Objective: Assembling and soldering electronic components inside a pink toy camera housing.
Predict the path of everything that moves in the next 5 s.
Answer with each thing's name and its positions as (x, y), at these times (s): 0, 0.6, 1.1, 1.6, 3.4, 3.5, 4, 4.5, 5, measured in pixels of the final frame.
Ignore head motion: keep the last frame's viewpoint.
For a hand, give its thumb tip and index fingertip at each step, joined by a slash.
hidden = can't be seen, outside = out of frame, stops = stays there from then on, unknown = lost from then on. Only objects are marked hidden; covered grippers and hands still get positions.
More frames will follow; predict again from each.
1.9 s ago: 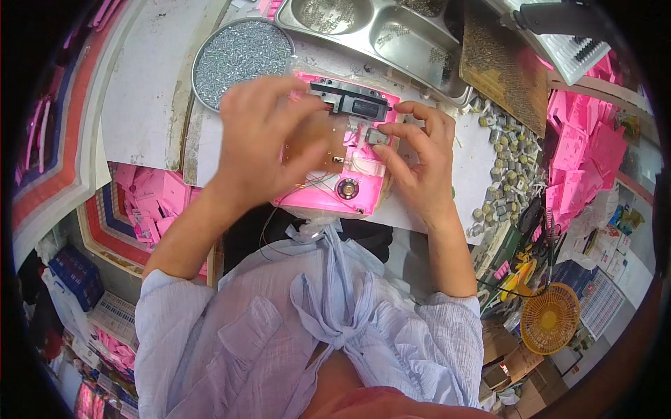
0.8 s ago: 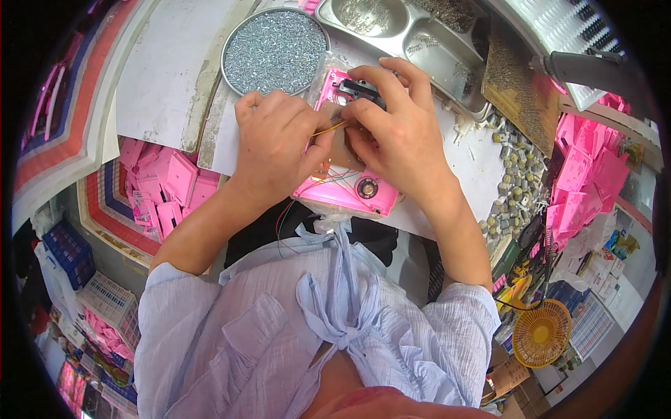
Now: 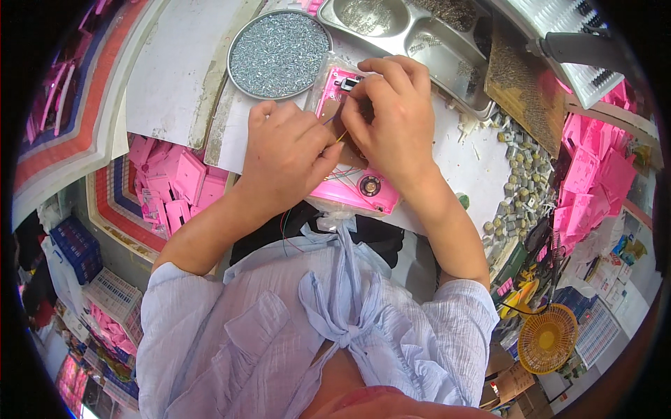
black soldering iron: hidden hidden hidden hidden (443, 149) (469, 173) (445, 221) stops
thin yellow and dark wire pair: (342, 136) (389, 130) hidden hidden hidden hidden hidden hidden hidden
left hand: (334, 151)/(324, 148) (382, 132)/(395, 126) (381, 131)/(379, 130) (373, 122)/(374, 116) (389, 135)/(387, 132) (390, 136)/(390, 128) (386, 143)/(390, 136) stops
right hand: (357, 99)/(360, 94) (402, 143)/(409, 132) (476, 185)/(486, 180) (553, 290)/(551, 279) (413, 145)/(442, 120) (438, 166)/(462, 151) (432, 218)/(447, 205) stops

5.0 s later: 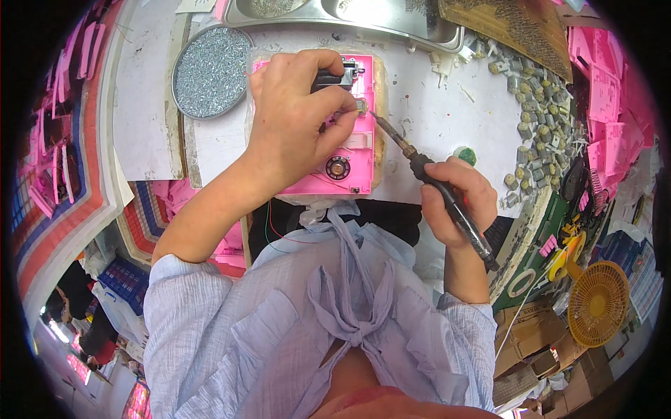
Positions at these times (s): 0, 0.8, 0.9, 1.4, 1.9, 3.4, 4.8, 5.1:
black soldering iron: (437, 186) (445, 185) (442, 182) (431, 176) (433, 179) (462, 162) (379, 78) (366, 69)
left hand: (345, 117)/(343, 105) (342, 115)/(343, 104) (342, 110)/(344, 99) (344, 111)/(348, 101) (347, 109)/(344, 103) (263, 110)/(259, 100) (311, 93)/(310, 87) (309, 100)/(309, 92)
right hand: (420, 184)/(432, 164) (429, 184)/(442, 165) (426, 181)/(438, 162) (413, 171)/(426, 155) (416, 177)/(426, 160) (446, 162)/(464, 143) (349, 101)/(357, 46) (336, 92)/(342, 34)

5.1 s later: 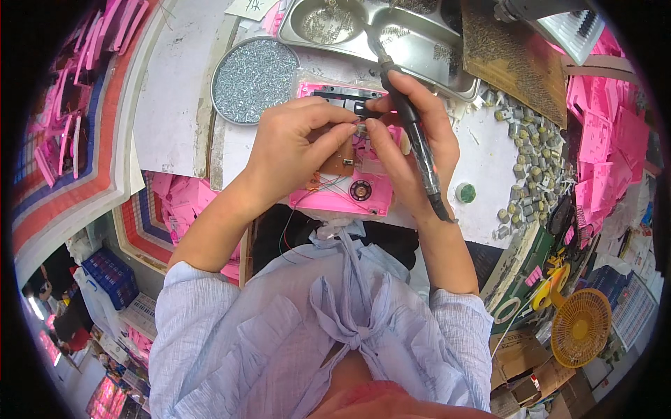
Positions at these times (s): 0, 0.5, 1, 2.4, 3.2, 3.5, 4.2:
black soldering iron: (403, 110) (403, 120) (406, 128) (417, 188) (415, 183) (415, 182) (420, 188)
right hand: (373, 124)/(390, 77) (368, 128)/(388, 83) (371, 134)/(390, 95) (403, 184)/(405, 170) (401, 176)/(402, 161) (400, 176)/(400, 160) (405, 181)/(408, 164)

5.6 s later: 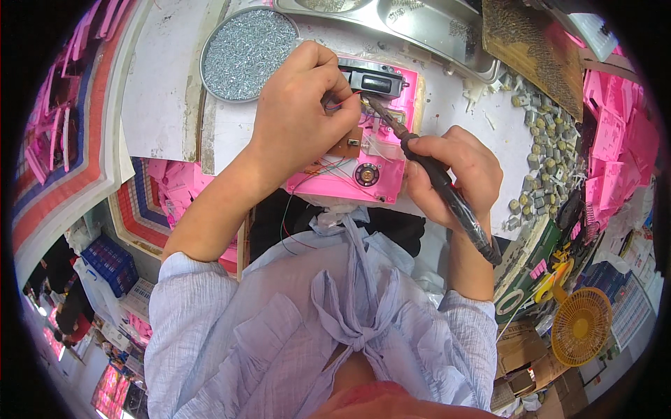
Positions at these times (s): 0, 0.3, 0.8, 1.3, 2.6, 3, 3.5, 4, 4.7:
black soldering iron: (430, 170) (448, 180) (461, 189) (488, 202) (450, 206) (466, 212) (452, 213) (451, 208) (575, 266)
thin red and blue wire pair: (347, 98) (344, 100) (341, 100) (333, 97) (333, 97) (333, 97) (333, 97) (333, 97) hidden
left hand: (351, 98)/(340, 94) (350, 100)/(340, 94) (350, 103)/(336, 93) (368, 144)/(370, 134) (354, 161)/(362, 151) (352, 164)/(361, 153) (350, 166)/(363, 157) (351, 170)/(360, 159) (343, 166)/(349, 154)
right hand: (412, 161)/(418, 142) (429, 170)/(440, 153) (445, 180)/(459, 164) (474, 193)/(492, 180) (432, 206)/(432, 184) (455, 213)/(459, 192) (436, 211)/(439, 193) (432, 209)/(433, 185) (577, 268)/(580, 264)

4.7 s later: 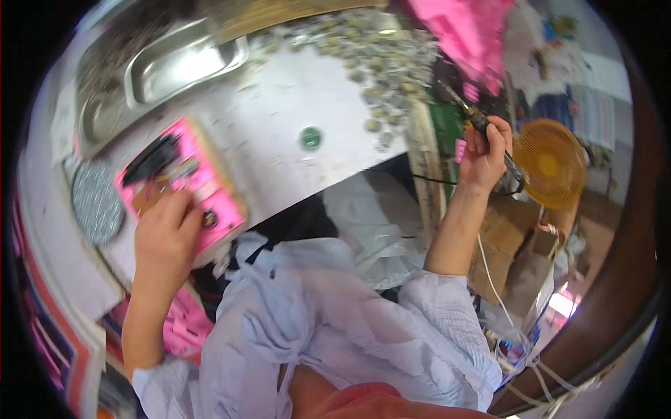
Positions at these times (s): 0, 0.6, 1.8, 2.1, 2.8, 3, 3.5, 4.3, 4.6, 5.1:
pink plastic back cover: hidden hidden hidden hidden hidden hidden hidden (202, 117) (192, 171) (190, 186)
left hand: (197, 226)/(193, 215) (197, 226)/(195, 208) (187, 198)/(183, 180) (189, 189)/(187, 168) (188, 189)/(186, 171) (188, 190)/(184, 175) (181, 188)/(176, 174) (153, 191)/(155, 148) (170, 223)/(122, 183) (173, 237)/(130, 207)
right hand: (486, 126)/(486, 120) (496, 99)/(485, 95) (200, 158)/(220, 145) (204, 160)/(222, 149) (211, 154)/(219, 143) (212, 154)/(221, 146) (409, 3)/outside (234, 172)/(234, 111) (241, 198)/(233, 146) (233, 206)/(205, 165)

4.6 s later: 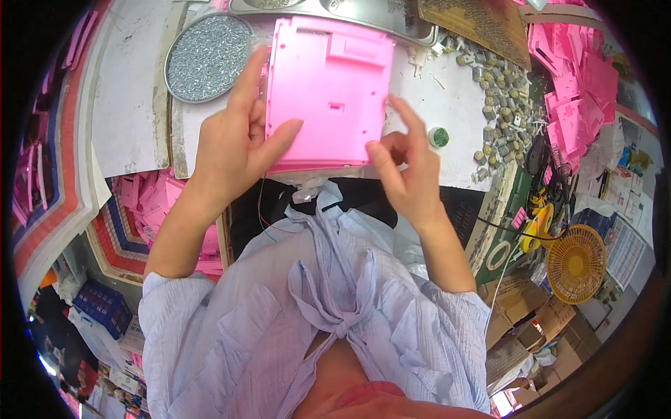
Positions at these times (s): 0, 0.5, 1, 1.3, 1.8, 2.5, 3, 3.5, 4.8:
pink plastic back cover: (328, 94) (309, 107) stops
left hand: (292, 123)/(268, 55) (275, 138)/(250, 83) (226, 96)/(226, 71) (196, 70)/(191, 67) (194, 58)/(187, 63) (265, 70)/(243, 73) (230, 60)/(213, 67) (314, 107)/(302, 102) (200, 67)/(192, 65)
right hand: (370, 144)/(390, 99) (349, 147)/(351, 98) (357, 129)/(356, 106) (333, 86)/(340, 80) (214, 33)/(224, 30) (373, 29)/(375, 28) (381, 49)/(374, 41) (352, 50)/(345, 43) (350, 144)/(346, 129)

